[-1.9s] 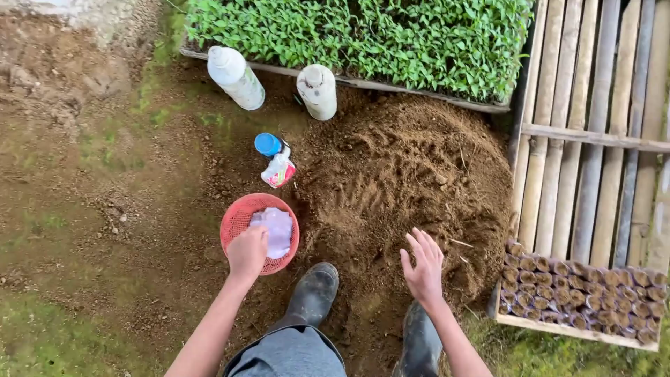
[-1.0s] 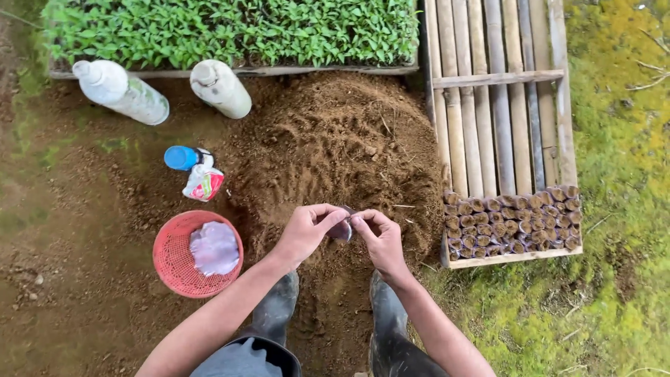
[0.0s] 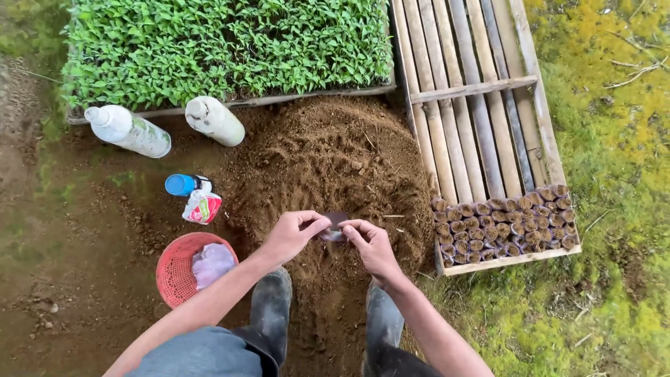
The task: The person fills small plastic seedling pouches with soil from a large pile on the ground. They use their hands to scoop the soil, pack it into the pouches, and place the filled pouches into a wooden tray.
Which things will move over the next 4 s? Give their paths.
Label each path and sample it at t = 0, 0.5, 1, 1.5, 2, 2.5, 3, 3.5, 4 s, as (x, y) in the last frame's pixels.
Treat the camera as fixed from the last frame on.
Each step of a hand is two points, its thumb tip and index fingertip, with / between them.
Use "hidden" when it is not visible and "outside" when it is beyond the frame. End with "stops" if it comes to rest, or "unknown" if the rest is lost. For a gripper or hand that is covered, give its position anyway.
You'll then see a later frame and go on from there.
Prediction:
small translucent purple plastic seedling pouch: (334, 226) (345, 211) (338, 204) (342, 205) (346, 204) (345, 206) (348, 206) (348, 212) (349, 214)
left hand: (328, 221)/(332, 230) (330, 203)/(325, 199) (331, 201)/(342, 206) (338, 201)/(344, 199) (342, 197)/(344, 206) (341, 207)/(340, 210) (344, 207)/(347, 207) (344, 210)/(344, 210) (351, 213)/(351, 204)
right hand: (345, 224)/(338, 222) (356, 214)/(356, 217) (347, 210)/(351, 204) (348, 205)/(344, 206) (349, 205)/(344, 208) (351, 214)/(355, 211) (353, 212)/(350, 209) stops

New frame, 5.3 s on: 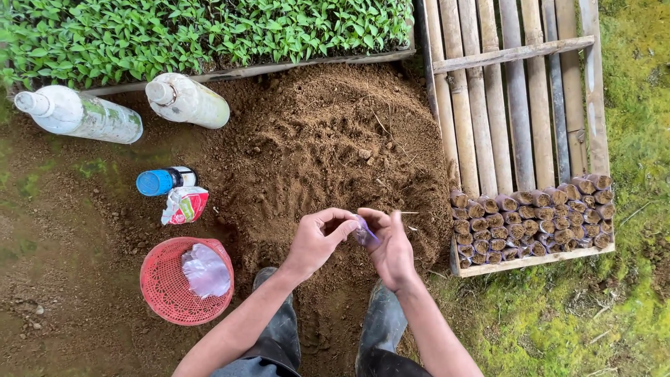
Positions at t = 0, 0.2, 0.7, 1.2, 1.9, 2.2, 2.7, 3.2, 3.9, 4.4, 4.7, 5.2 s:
small translucent purple plastic seedling pouch: (363, 231) (361, 235) (363, 237) (356, 218) (356, 214) (357, 214) (358, 210) (359, 203) (362, 211) (360, 205) (357, 208) (331, 199)
left hand: (356, 221)/(358, 217) (355, 222)/(358, 219) (357, 237)/(361, 244) (347, 216)/(356, 212) (339, 214)/(347, 210) (342, 216)/(349, 213) (344, 214)/(352, 205) (341, 209)/(353, 204) (348, 215)/(354, 203) (341, 209)/(356, 201) (338, 213)/(354, 201) (318, 205)/(327, 194)
right hand: (398, 213)/(360, 213) (362, 224)/(353, 215) (361, 224)/(355, 229) (372, 220)/(365, 221) (362, 226)/(377, 192) (376, 208)/(369, 208) (349, 211)/(348, 207) (351, 213)/(348, 206) (351, 209)/(347, 202) (354, 208)/(347, 195) (333, 213)/(326, 207) (332, 226)/(335, 200)

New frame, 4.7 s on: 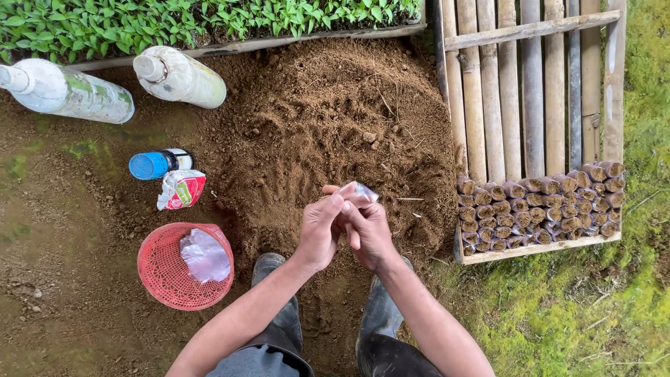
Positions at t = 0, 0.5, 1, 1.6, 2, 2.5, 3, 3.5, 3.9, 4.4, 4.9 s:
small translucent purple plastic seedling pouch: (361, 195) (334, 185) (336, 188) (315, 200) (333, 198) (331, 189) (331, 192) (329, 185) (329, 188) (340, 192) (338, 196)
left hand: (341, 200)/(358, 188) (320, 191)/(330, 180) (342, 210)/(341, 199) (338, 227)/(316, 211) (347, 224)/(331, 209) (342, 216)/(331, 201) (344, 219)/(331, 204) (338, 212)/(329, 199) (340, 216)/(332, 202) (346, 222)/(338, 207) (337, 231)/(330, 211)
right hand: (335, 200)/(328, 193) (334, 214)/(337, 186) (363, 208)/(370, 186) (342, 227)/(328, 220) (362, 189)/(355, 183) (347, 217)/(337, 200) (365, 196)/(361, 190) (337, 234)/(332, 214) (355, 205)/(352, 200) (366, 212)/(344, 202) (356, 211)/(341, 204)

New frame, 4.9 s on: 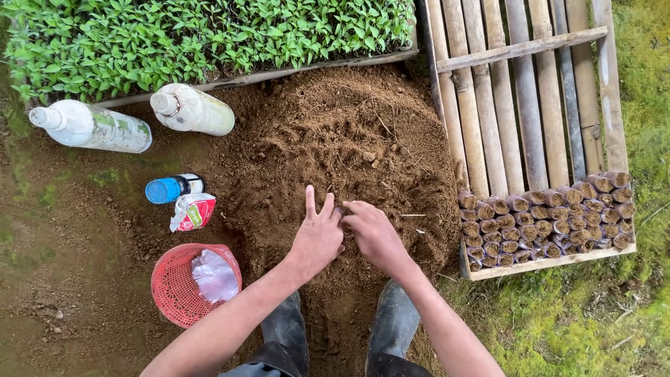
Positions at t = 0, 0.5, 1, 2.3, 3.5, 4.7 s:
small translucent purple plastic seedling pouch: (339, 213) (328, 209) (336, 208) (340, 212) (338, 208) (323, 196)
left hand: (339, 247)/(331, 228) (330, 233)/(327, 222) (340, 235)/(333, 221) (341, 242)/(335, 229) (343, 238)/(334, 221) (330, 222)/(325, 206)
right hand: (357, 227)/(342, 221) (354, 220)/(351, 216) (359, 231)/(354, 209) (366, 230)/(344, 223) (365, 226)/(362, 206) (340, 314)/(338, 312)

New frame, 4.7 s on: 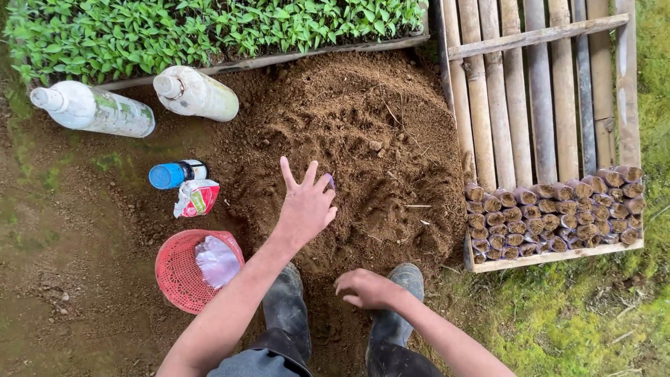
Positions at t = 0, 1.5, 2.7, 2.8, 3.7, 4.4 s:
small translucent purple plastic seedling pouch: (329, 183) (331, 187) (331, 196) (332, 198) (335, 196) (344, 202)
left hand: (336, 209)/(330, 194) (326, 206)/(329, 200) (327, 212)/(330, 208) (328, 214)/(331, 211) (328, 210)/(333, 209) (334, 218)/(337, 218)
right hand: (343, 302)/(341, 300) (342, 266)/(322, 265) (347, 227)/(339, 212) (351, 222)/(341, 216) (353, 223)/(345, 218) (374, 214)/(339, 210)

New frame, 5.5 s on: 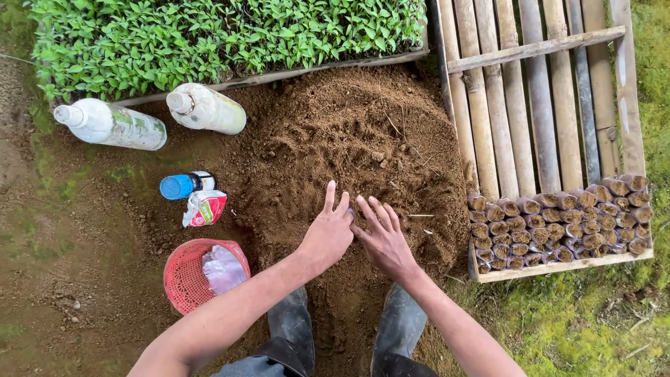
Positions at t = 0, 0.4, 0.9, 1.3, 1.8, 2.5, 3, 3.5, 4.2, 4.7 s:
small translucent purple plastic seedling pouch: (350, 215) (351, 213) (350, 205) (336, 195) (328, 195) (328, 199) (333, 204) (331, 204) (334, 210) (339, 211)
left hand: (338, 234)/(339, 228) (336, 230)/(338, 226) (343, 232)/(340, 220) (336, 221)/(330, 208) (332, 218)/(326, 205) (322, 216)/(327, 208) (327, 221)/(331, 215) (326, 222)/(329, 214) (329, 225)/(332, 221) (330, 228)/(333, 225)
right hand: (370, 231)/(349, 223) (382, 226)/(344, 219) (373, 224)/(351, 213) (353, 251)/(340, 237) (360, 225)/(356, 217) (351, 233)/(346, 226) (373, 210)/(365, 205) (363, 228)/(368, 207) (364, 210)/(360, 201) (359, 232)/(337, 217)

